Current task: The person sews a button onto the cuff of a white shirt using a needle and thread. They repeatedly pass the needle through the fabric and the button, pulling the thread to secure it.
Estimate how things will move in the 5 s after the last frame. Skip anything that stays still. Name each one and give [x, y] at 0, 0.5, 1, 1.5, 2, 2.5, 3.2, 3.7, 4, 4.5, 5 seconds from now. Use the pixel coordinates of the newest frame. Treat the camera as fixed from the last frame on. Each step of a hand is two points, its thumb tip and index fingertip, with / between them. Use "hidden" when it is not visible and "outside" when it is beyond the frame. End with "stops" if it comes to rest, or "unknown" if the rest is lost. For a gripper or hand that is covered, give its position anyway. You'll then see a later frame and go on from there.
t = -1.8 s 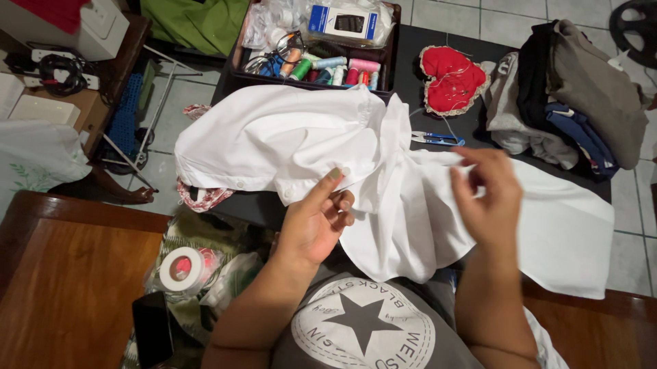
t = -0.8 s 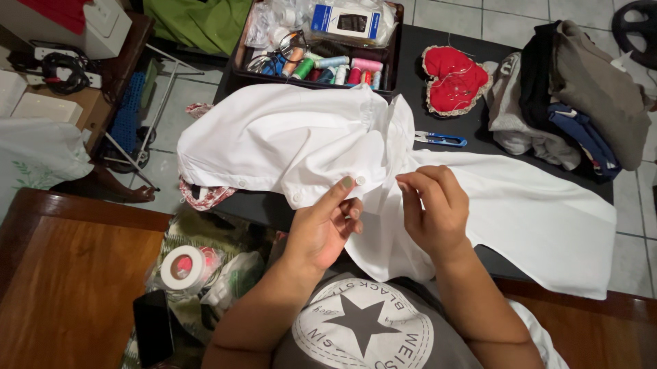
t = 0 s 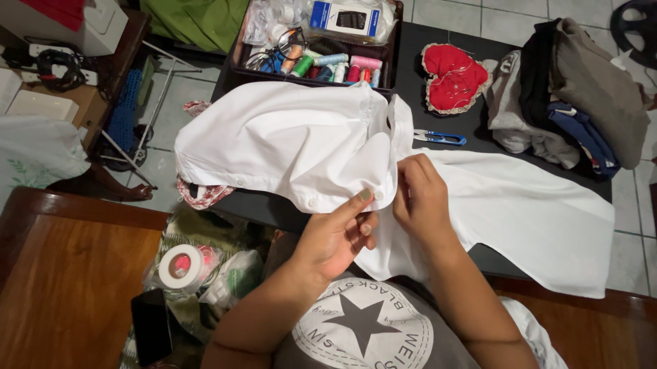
sewing needle with white thread: [396, 184] [396, 187] [411, 191] [426, 195] [416, 210] [379, 216] [373, 199] [374, 199] [372, 200] [375, 198] [377, 195]
left hand: [365, 193]/[371, 198] [356, 189]/[368, 190] [368, 202]/[379, 197] [316, 168]/[329, 165] [342, 181]/[345, 170] [353, 191]/[353, 179] [349, 192]/[355, 182] [354, 194]/[356, 181] stops
right hand: [400, 180]/[396, 169] [400, 187]/[404, 196] [398, 184]/[400, 193] [444, 203]/[428, 190] [439, 204]/[438, 187] [405, 211]/[399, 204] [383, 196]/[382, 189] stops

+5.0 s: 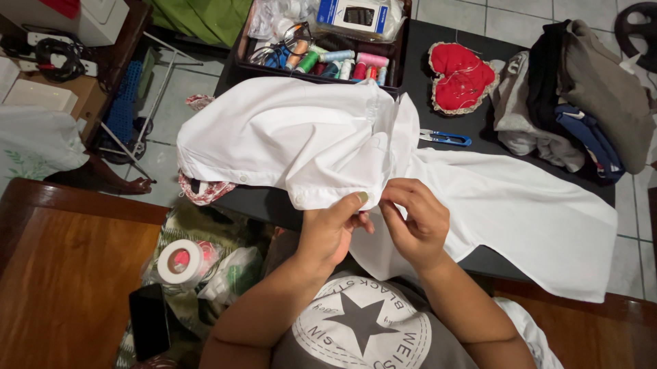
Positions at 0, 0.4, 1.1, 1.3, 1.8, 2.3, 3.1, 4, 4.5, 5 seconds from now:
sewing needle with white thread: [382, 196] [384, 194] [441, 196] [450, 189] [389, 183] [397, 189] [456, 216] [386, 186] [380, 187] [376, 190]
left hand: [359, 198]/[359, 184] [361, 196]/[358, 180] [352, 180]/[344, 168] [336, 172]/[330, 156] [360, 186]/[350, 166] [360, 187]/[355, 173] [355, 175]/[347, 163] [358, 191]/[357, 181] [359, 192]/[358, 180] [365, 198]/[360, 180]
right hand: [385, 200]/[385, 191] [384, 199]/[402, 186] [444, 201]/[445, 199] [457, 192]/[461, 186] [408, 196]/[399, 181] [405, 189]/[408, 190] [474, 213]/[465, 218] [405, 196]/[402, 184] [398, 195]/[394, 184] [387, 209]/[381, 187]

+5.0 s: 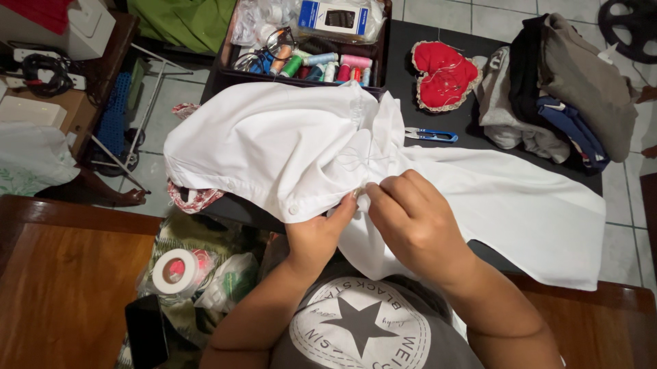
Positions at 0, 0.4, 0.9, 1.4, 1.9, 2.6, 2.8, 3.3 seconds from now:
sewing needle with white thread: [363, 188] [363, 195] [363, 202] [399, 179] [499, 171] [364, 178] [388, 173] [449, 161]
left hand: [354, 197]/[348, 179] [337, 184]/[342, 176] [349, 195]/[356, 190] [329, 187]/[339, 186] [335, 184]/[343, 182] [336, 183]/[352, 185] [325, 168]/[339, 166] [329, 165]/[340, 171]
right hand: [375, 206]/[367, 185] [388, 212]/[391, 203] [366, 193]/[360, 185] [410, 181]/[410, 181] [523, 168]/[519, 167] [372, 177]/[374, 170] [395, 172]/[395, 169] [453, 161]/[457, 164]

